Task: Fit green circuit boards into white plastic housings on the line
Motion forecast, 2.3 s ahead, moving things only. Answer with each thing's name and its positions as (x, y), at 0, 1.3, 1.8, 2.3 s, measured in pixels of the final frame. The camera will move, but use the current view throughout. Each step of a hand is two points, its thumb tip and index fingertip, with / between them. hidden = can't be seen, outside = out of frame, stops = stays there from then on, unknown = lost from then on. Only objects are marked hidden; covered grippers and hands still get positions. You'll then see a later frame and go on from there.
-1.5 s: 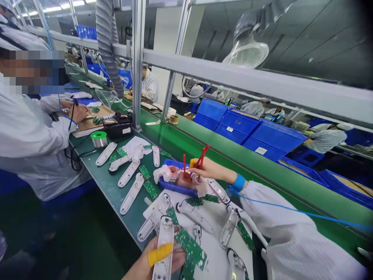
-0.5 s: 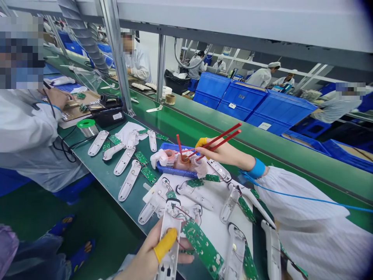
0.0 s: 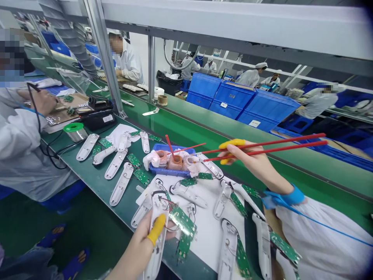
white plastic housing with wired green circuit board: (157, 233) (195, 245) (194, 249) (173, 243)
pair of red brushes: (256, 149) outside (334, 265) (312, 225)
left hand: (162, 221)/(161, 209) (208, 236)/(203, 214) (213, 239)/(199, 218) (185, 223)/(179, 212)
right hand: (228, 146)/(224, 150) outside unknown

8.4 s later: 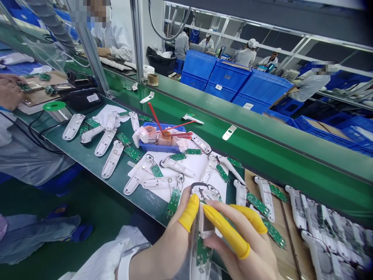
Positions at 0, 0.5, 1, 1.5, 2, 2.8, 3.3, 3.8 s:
white plastic housing with wired green circuit board: (202, 237) (213, 229) (204, 234) (202, 236) (205, 236) (204, 236) (203, 229) (207, 234)
left hand: (192, 192)/(190, 189) (205, 187)/(221, 195) (189, 209)/(192, 187) (192, 190)/(191, 187) (194, 191)/(196, 185) (207, 194)/(187, 184) (213, 186)/(210, 191) (211, 185)/(216, 196)

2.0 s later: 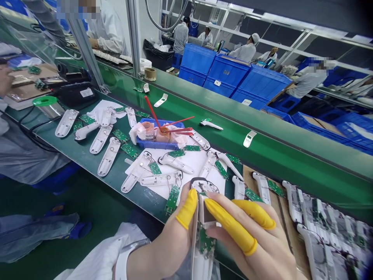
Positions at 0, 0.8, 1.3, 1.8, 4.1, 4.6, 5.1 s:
white plastic housing with wired green circuit board: (204, 232) (203, 232) (202, 226) (206, 231) (251, 135) stops
white plastic housing with wired green circuit board: (212, 124) (212, 124) (212, 124) (212, 124) (258, 143) (176, 178) (137, 176)
pair of red brushes: (179, 131) (179, 131) (179, 131) (179, 131) (179, 131) (179, 131) (193, 110)
left hand: (193, 189)/(195, 182) (207, 192)/(186, 181) (213, 184)/(210, 188) (211, 182)/(216, 193) unknown
right hand: (216, 223)/(210, 214) (215, 211)/(207, 205) (225, 243)/(214, 245) (272, 231)/(242, 212) (262, 149)/(266, 148) (194, 185)/(196, 183) (176, 112)/(173, 119)

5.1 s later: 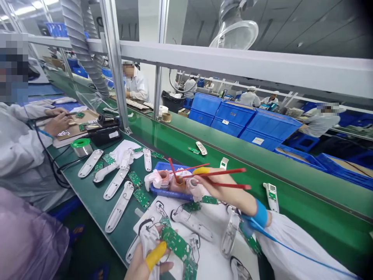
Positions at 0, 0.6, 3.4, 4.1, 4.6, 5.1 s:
white plastic housing with wired green circuit board: (152, 250) (174, 263) outside outside outside outside
pair of red brushes: (216, 179) outside (198, 205) stops
left hand: (159, 240)/(157, 230) (191, 253)/(184, 241) (182, 269)/(189, 266) unknown
right hand: (196, 175)/(193, 178) (295, 261)/outside (225, 245)/(212, 256) outside unknown

